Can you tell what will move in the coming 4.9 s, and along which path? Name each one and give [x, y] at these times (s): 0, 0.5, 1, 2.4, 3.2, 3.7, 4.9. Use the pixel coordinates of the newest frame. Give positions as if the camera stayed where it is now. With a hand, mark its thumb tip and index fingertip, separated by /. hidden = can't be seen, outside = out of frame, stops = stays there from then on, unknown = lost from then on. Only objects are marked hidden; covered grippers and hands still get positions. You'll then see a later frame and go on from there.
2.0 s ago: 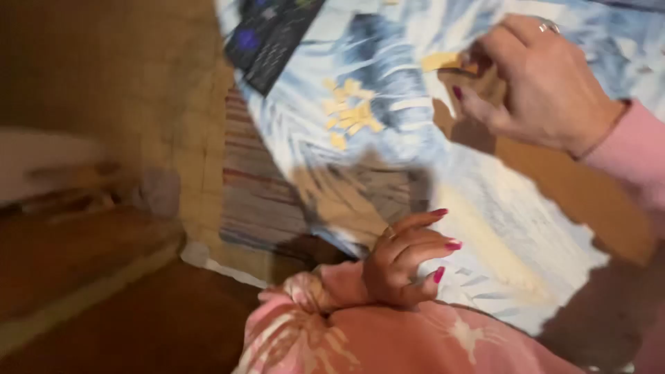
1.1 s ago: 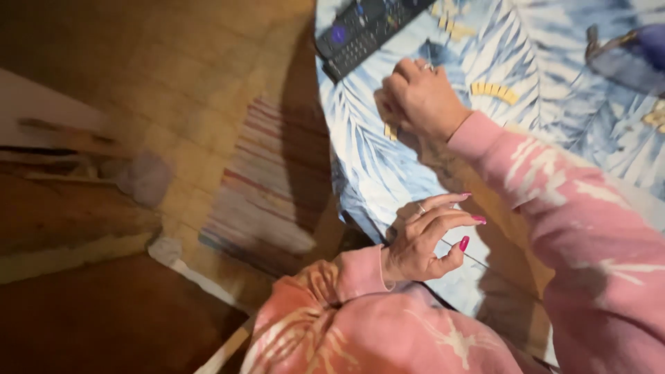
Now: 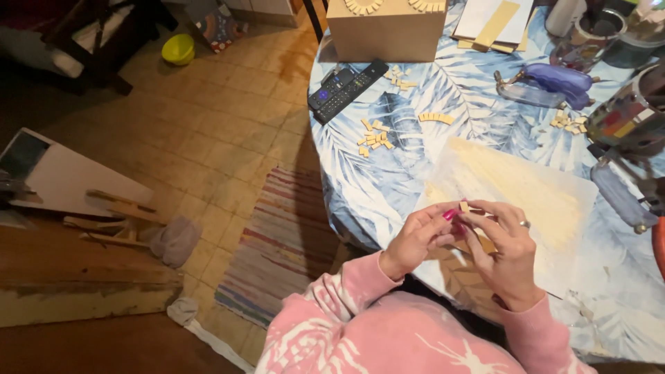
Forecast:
small yellow rectangular tile: [463, 207] [462, 236] [469, 238] [477, 231] [475, 239] [474, 238] [480, 250]
left hand: [445, 216]/[463, 206] [468, 247]/[453, 226] [470, 248]/[451, 229] [473, 233]/[467, 239] [455, 230]/[463, 234] [466, 248]/[463, 231] [470, 246]/[475, 238]
right hand: [467, 229]/[464, 213] [475, 238]/[472, 232] [479, 232]/[477, 241] [489, 223]/[488, 241] [490, 227]/[484, 241] [504, 231]/[482, 237] [475, 260]/[478, 253]

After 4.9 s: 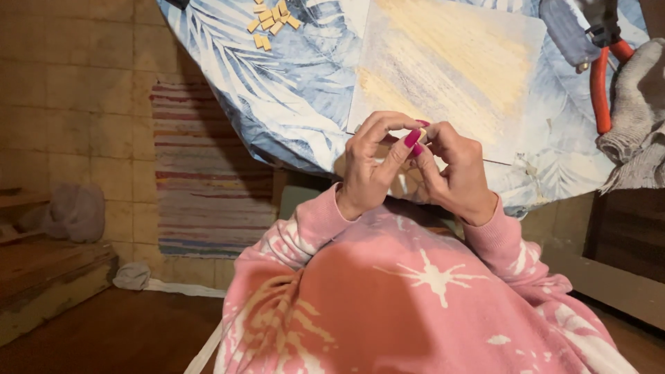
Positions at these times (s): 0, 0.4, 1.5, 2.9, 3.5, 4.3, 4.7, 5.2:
small yellow rectangular tile: [423, 135] [420, 148] [409, 156] hidden hidden [455, 156] [457, 148] [445, 161]
left hand: [412, 136]/[416, 123] [407, 137]/[406, 133] [395, 171]/[401, 142] [421, 212]/[421, 144] [418, 214]/[423, 147] [434, 171]/[458, 141] [433, 178]/[451, 144] [431, 175]/[444, 147]
right hand: [417, 147]/[419, 138] [418, 155]/[420, 147] [426, 156]/[415, 160] [459, 148]/[462, 146] [463, 145]/[470, 141] [457, 162]/[460, 160] [469, 137]/[471, 143] [448, 146]/[452, 151]

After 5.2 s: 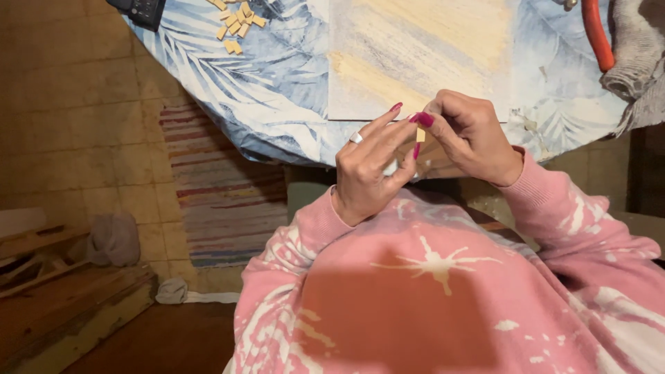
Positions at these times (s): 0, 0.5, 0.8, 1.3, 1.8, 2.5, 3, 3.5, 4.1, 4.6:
small yellow rectangular tile: [421, 134] [423, 126] [430, 125] [442, 123] [454, 121] [437, 137] [422, 131] hidden hidden hidden
left hand: [407, 151]/[413, 120] [406, 149]/[407, 121] [426, 177]/[410, 121] [420, 188]/[409, 126] [427, 157]/[416, 106] [419, 144]/[426, 122] [408, 143]/[408, 127] [420, 190]/[404, 124] [416, 190]/[400, 126] [412, 193]/[397, 127]
right hand: [423, 119]/[429, 124] [429, 129]/[427, 127] [460, 121]/[470, 116] [349, 67]/[364, 68] [461, 126]/[463, 125] [449, 134]/[456, 137] [431, 130]/[434, 139] [410, 102]/[411, 101] [412, 97]/[415, 96] [449, 123]/[455, 118]

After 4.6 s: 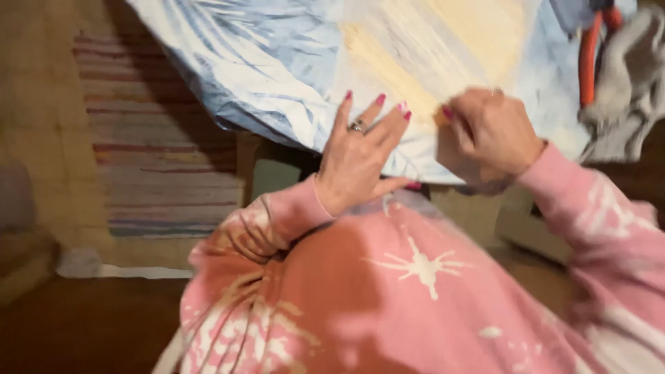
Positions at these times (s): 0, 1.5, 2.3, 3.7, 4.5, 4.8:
left hand: [406, 193]/[407, 122] [422, 148]/[435, 124] [416, 172]/[409, 116] [420, 165]/[412, 108] [423, 155]/[437, 120] [422, 179]/[420, 125]
right hand: [453, 127]/[460, 123] [446, 130]/[448, 133] [441, 96]/[445, 96] [464, 126]/[461, 132] [450, 135]/[453, 134] [387, 51]/[398, 42]

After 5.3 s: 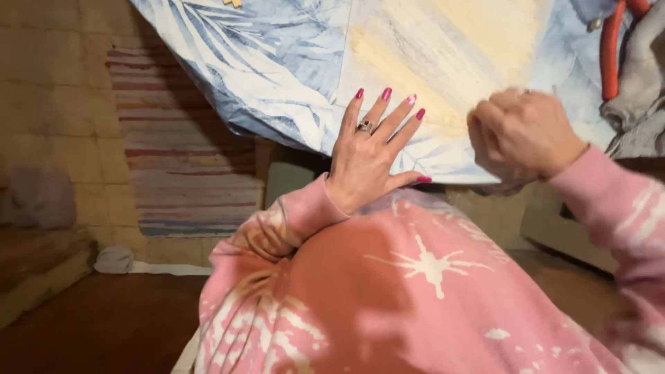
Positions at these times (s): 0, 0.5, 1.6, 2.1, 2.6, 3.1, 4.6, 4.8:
small yellow rectangular tile: hidden hidden [459, 132] [449, 120] outside outside stops
left hand: [419, 179]/[418, 115] [416, 181]/[417, 118] [415, 143]/[432, 117] [408, 138]/[421, 105] [356, 72]/[366, 36] [360, 80]/[366, 45] outside outside
right hand: [477, 120]/[486, 121] [402, 57]/[414, 55] [452, 148]/[433, 133] [440, 124]/[435, 121] outside outside unknown

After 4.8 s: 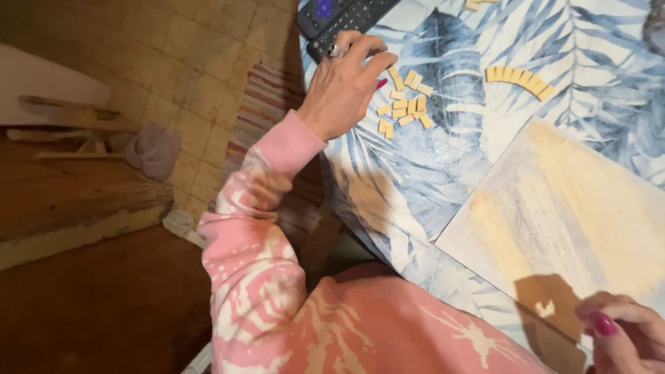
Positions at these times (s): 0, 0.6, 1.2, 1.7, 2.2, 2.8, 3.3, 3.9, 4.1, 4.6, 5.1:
small yellow rectangular tile: [396, 78] [431, 91] [537, 200] [530, 213] [530, 213] [520, 204] [529, 202] [522, 201] [522, 202] [519, 203] [512, 179]
left hand: [373, 80]/[390, 58] [415, 96]/[428, 87] [536, 224]/[560, 219] [551, 218]/[527, 219] [548, 226]/[524, 229] [531, 209]/[516, 217] [535, 235]/[561, 215] [525, 227]/[543, 209] [523, 228]/[540, 214] [521, 232]/[544, 217] [506, 195]/[521, 181]
right hand: [606, 329]/[601, 325] [510, 248]/[501, 233] [561, 218]/[531, 226] [540, 216]/[525, 220] [537, 213]/[519, 208] [532, 211]/[514, 210] [543, 199]/[523, 185] [532, 203]/[515, 197] [531, 204]/[513, 199] [528, 205]/[513, 199] [541, 208]/[517, 196]

